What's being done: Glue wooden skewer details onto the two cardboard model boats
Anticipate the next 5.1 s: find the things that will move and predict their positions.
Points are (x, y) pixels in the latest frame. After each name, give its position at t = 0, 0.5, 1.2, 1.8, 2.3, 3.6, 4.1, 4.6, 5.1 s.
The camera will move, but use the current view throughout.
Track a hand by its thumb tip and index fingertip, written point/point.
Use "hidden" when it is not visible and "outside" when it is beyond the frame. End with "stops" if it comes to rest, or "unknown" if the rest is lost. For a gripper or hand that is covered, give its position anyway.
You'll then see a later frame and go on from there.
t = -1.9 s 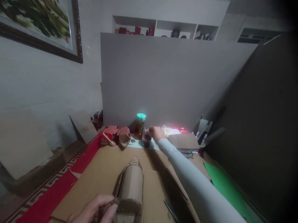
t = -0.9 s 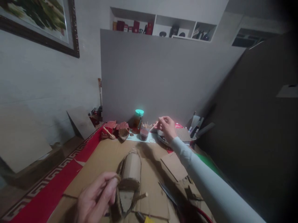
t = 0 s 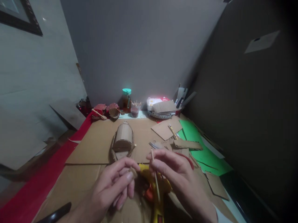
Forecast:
thin wooden skewer: (156, 175) (136, 176) (123, 181) (119, 193) (119, 197) (129, 195) (136, 180) (152, 163) (147, 168)
small cardboard paddle blade: (132, 173) hidden hidden hidden hidden hidden hidden (137, 174) (136, 180)
left hand: (133, 169)/(139, 171) (135, 173)/(134, 185) (136, 183)/(126, 203) (137, 187)/(123, 209) (139, 191)/(135, 212) (144, 222)/outside (148, 199)/(147, 209) (142, 177)/(145, 176) (144, 174)/(142, 182)
right hand: (151, 160)/(149, 162) (142, 177)/(140, 184) (143, 188)/(150, 206) (140, 192)/(153, 209) (143, 196)/(155, 209) (172, 214)/(166, 211) (140, 183)/(140, 187) (152, 156)/(157, 164) (148, 163)/(149, 172)

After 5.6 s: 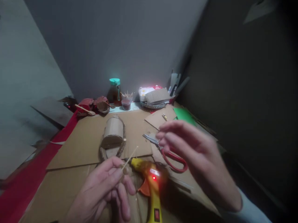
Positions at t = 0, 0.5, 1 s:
thin wooden skewer: (129, 160) (138, 169) (145, 153)
small cardboard paddle blade: (122, 170) (127, 175) (127, 171)
left hand: (129, 168)/(126, 174) (129, 173)/(130, 180) (129, 167)/(129, 174)
right hand: (161, 136)/(158, 136) (133, 170)/(132, 175) (151, 145)/(152, 154)

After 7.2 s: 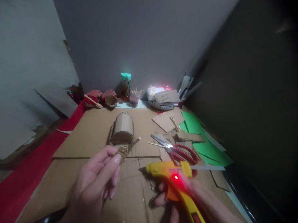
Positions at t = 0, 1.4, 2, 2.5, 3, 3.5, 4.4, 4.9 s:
thin wooden skewer: (157, 145) (158, 144) (168, 165) (160, 169) (161, 167) (159, 168) (159, 171) (157, 172)
small cardboard paddle blade: (122, 153) (135, 166) (143, 175) (145, 181) (144, 181) (144, 180) (146, 184) (145, 183)
yellow hot glue gun: (176, 178) (165, 182) stops
left hand: (123, 153)/(122, 162) (134, 165)/(131, 170) (141, 173)/(139, 185) (146, 179)/(146, 188) (149, 185)/(145, 187) (148, 183)/(142, 188) (145, 181)/(143, 189) (151, 183)/(145, 187)
right hand: (173, 172)/(159, 192) (167, 153)/(160, 158) (166, 155)/(166, 165) (161, 163)/(161, 172) (162, 159)/(162, 167) (160, 159)/(160, 168) (158, 169)/(159, 178) (157, 167)/(158, 179)

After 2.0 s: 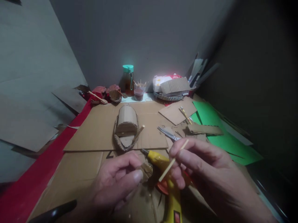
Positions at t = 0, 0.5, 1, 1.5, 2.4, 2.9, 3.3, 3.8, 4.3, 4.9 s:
thin wooden skewer: (174, 160) (164, 165) (165, 162) (164, 163) (163, 167) (162, 169) (162, 168) (168, 164) (149, 191) (149, 147)
small cardboard paddle blade: (146, 171) (148, 177) (148, 177) (147, 176) (150, 180) (148, 179) (150, 178) (158, 179) hidden hidden
left hand: (144, 168)/(142, 181) (149, 175)/(149, 185) (152, 181)/(149, 184) (152, 180)/(145, 184) (148, 177)/(148, 185) (154, 180)/(149, 183) (154, 179)/(148, 185) (141, 161)/(143, 170) (151, 195)/(156, 202) (145, 143)/(145, 151)
right hand: (171, 149)/(171, 160) (164, 158)/(166, 169) (166, 154)/(167, 163) (164, 154)/(165, 164) (162, 165)/(164, 175) (161, 163)/(161, 176) (163, 160)/(163, 175) (169, 154)/(171, 173) (162, 193)/(158, 199) (156, 149)/(153, 149)

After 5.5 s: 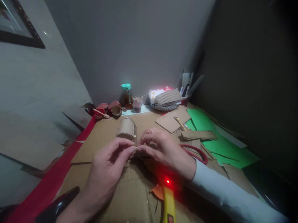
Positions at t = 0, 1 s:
thin wooden skewer: (137, 147) (130, 146)

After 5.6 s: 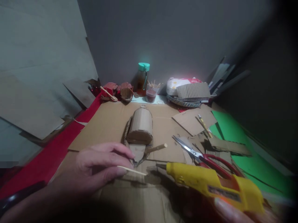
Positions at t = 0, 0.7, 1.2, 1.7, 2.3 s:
thin wooden skewer: (132, 170) (120, 187) (120, 187) (121, 184) (122, 184)
small cardboard paddle blade: (153, 178) (140, 207) (139, 207) (136, 201) (140, 200)
cardboard boat with curved canopy: (139, 133) (138, 144) (134, 146) (135, 145) (136, 142)
left hand: (125, 166)/(134, 172) (112, 178)/(119, 190) (114, 177)/(121, 189) stops

